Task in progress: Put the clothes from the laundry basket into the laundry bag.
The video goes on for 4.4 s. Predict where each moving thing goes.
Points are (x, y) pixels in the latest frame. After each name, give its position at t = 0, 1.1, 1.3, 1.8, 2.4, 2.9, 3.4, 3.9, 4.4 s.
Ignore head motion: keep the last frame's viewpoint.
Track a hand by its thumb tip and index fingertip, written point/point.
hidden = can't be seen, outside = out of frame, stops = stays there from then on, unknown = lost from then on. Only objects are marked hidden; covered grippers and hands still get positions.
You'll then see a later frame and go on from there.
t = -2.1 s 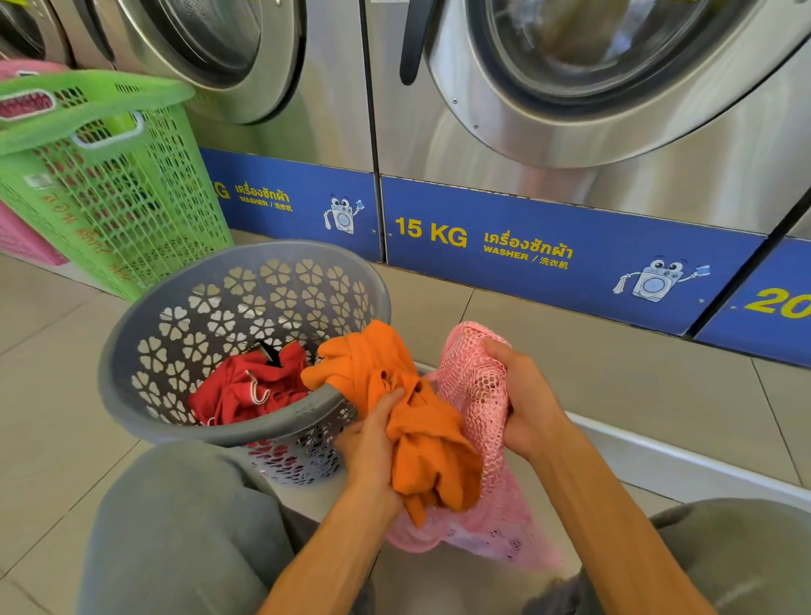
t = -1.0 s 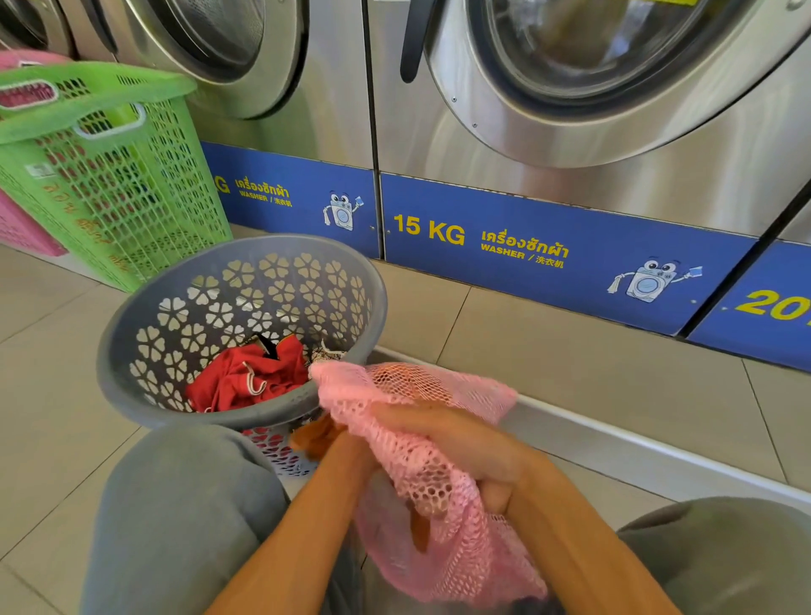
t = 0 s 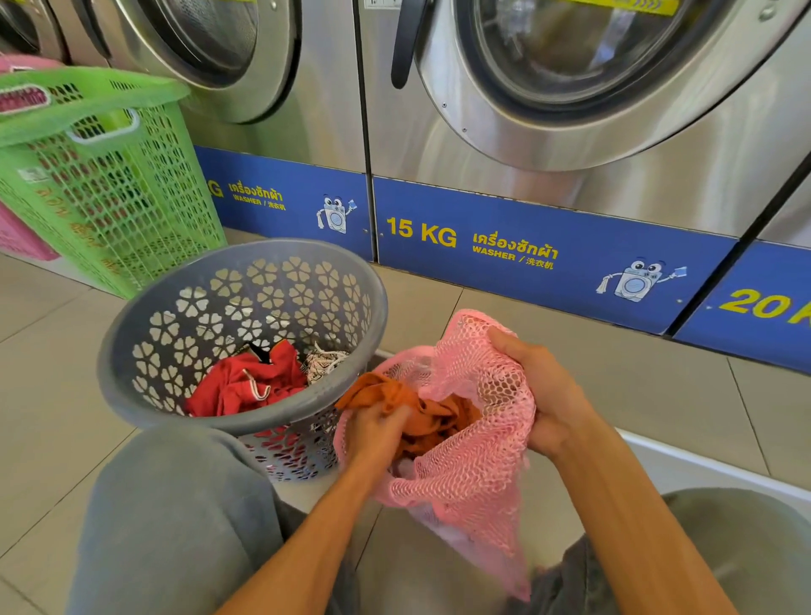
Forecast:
pink mesh laundry bag: (463, 450) (453, 485) (447, 494) (423, 473) (421, 478) (432, 480) (439, 475) stops
orange garment: (412, 412) (425, 469) (399, 457) stops
red polo shirt with white trim: (247, 382) (247, 382) (247, 382) (247, 382) (256, 375) (272, 341) (244, 264) (296, 316) (232, 313)
left hand: (415, 406)/(417, 409) (438, 486)/(449, 467) (416, 400)/(425, 383) (272, 405)/(256, 350) (261, 419)/(243, 394) (264, 302)/(252, 301) (160, 212)/(148, 219) (216, 198)/(267, 237) (57, 197)/(87, 183)
right hand: (482, 334)/(457, 349) (474, 347)/(462, 358) (461, 359)/(456, 365) (423, 350)/(410, 369) (417, 354)/(412, 373) (438, 348)/(428, 364) (464, 343)/(450, 358) (457, 342)/(440, 356) (458, 345)/(441, 360)

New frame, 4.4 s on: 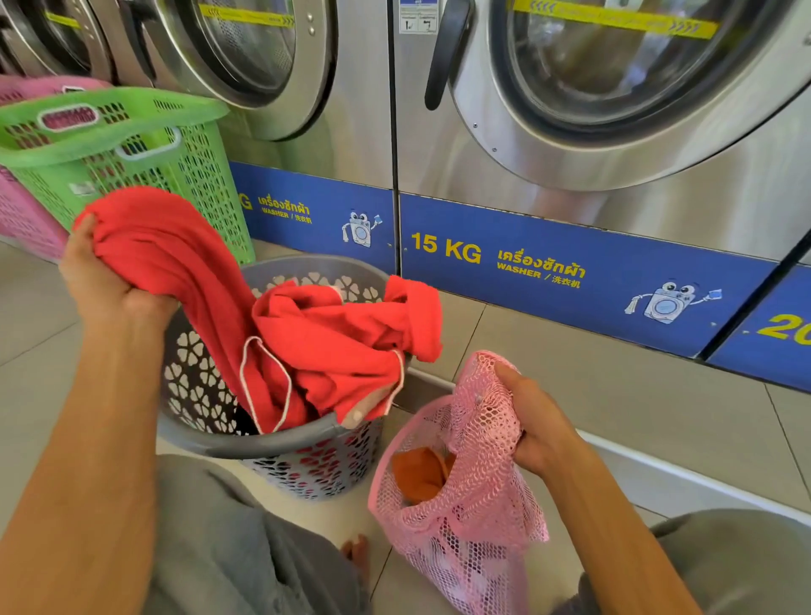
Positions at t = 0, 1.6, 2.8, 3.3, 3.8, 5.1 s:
pink mesh laundry bag: (463, 497) (457, 474) hidden (499, 554) (520, 562) (563, 470)
red polo shirt with white trim: (272, 330) (335, 384) stops
red garment with yellow trim: hidden (301, 413) hidden hidden (476, 461) (505, 481)
left hand: (114, 215)/(140, 202) (327, 425)/(314, 423) unknown

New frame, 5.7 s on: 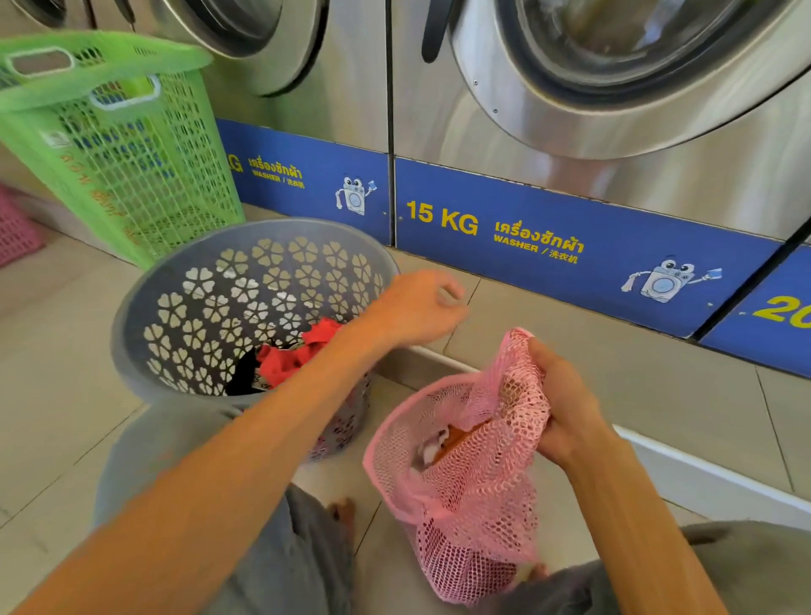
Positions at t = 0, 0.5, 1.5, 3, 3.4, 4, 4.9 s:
pink mesh laundry bag: (469, 476) (450, 460) (466, 457) hidden (492, 497) (511, 486) (454, 482)
red polo shirt with white trim: (295, 353) (311, 363) (319, 296) hidden hidden (490, 437) hidden
left hand: (454, 303)/(458, 297) (366, 348)/(356, 336) (315, 262)/(318, 253) unknown
right hand: (517, 337)/(501, 358) (489, 337)/(470, 357) (504, 331)/(475, 345) unknown

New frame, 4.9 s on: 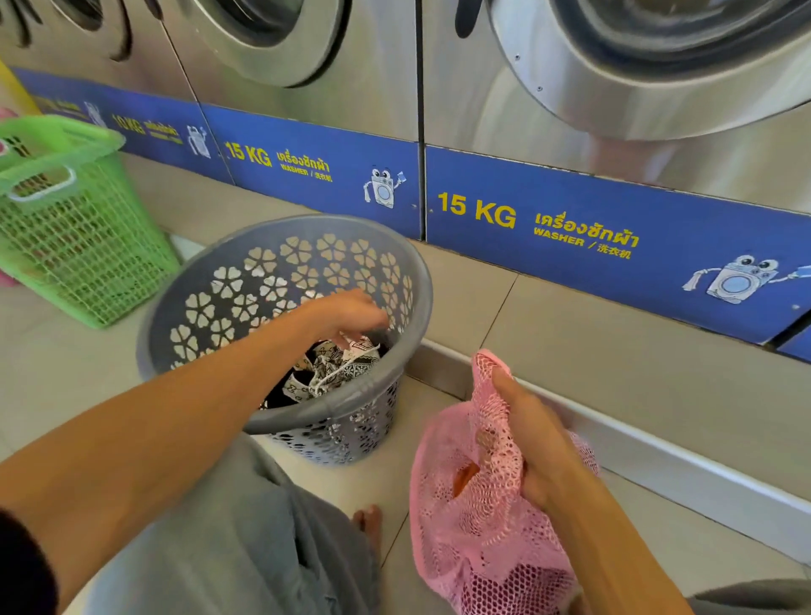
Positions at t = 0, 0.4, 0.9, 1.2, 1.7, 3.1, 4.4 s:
pink mesh laundry bag: (488, 514) (477, 477) (473, 459) (478, 486) (534, 538) (506, 518) (437, 442)
black and white patterned garment: (340, 365) (340, 365) (344, 342) (347, 327) (530, 362) (417, 462) (417, 462)
black garment with beige trim: (291, 384) (291, 384) (291, 384) (291, 384) (291, 384) (291, 384) (343, 387)
left hand: (382, 322)/(379, 326) (380, 376)/(391, 332) unknown
right hand: (486, 371)/(467, 390) (462, 360)/(453, 379) (462, 362)/(454, 368) (489, 357)/(473, 371) (582, 364)/(553, 360) (565, 364)/(532, 375) (441, 372)/(437, 366)

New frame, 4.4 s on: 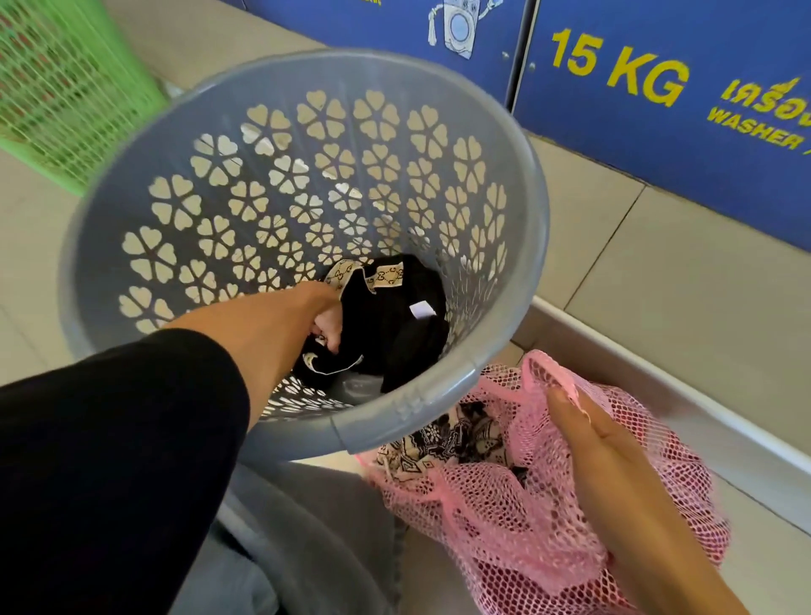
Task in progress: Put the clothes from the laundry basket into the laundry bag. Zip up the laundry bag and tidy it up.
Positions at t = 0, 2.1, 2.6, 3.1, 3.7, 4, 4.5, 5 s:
pink mesh laundry bag: (532, 495) (572, 585) outside outside outside outside outside outside
black garment with beige trim: (378, 323) hidden hidden outside hidden hidden hidden hidden
right hand: (551, 373)/(542, 358) (675, 401)/(612, 391) outside outside outside outside outside outside

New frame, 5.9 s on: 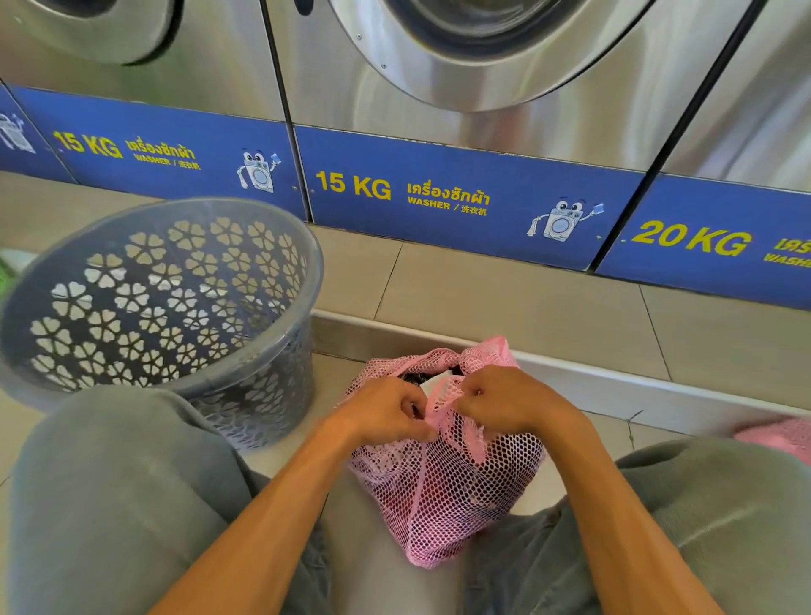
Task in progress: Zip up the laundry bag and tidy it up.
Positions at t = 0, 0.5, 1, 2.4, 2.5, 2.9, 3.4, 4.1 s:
left hand: (438, 432)/(425, 423) (404, 374)/(408, 392) (426, 380)/(418, 397) (394, 385)/(404, 387) (379, 376)/(393, 377) (376, 356)/(384, 357) (388, 375)/(399, 379) (404, 372)/(413, 369)
right hand: (460, 398)/(473, 414) (415, 371)/(425, 386) (414, 393)/(422, 407) (428, 419)/(425, 441) (430, 435)/(432, 459) (431, 426)/(458, 446) (389, 423)/(419, 433) (387, 396)/(418, 423)

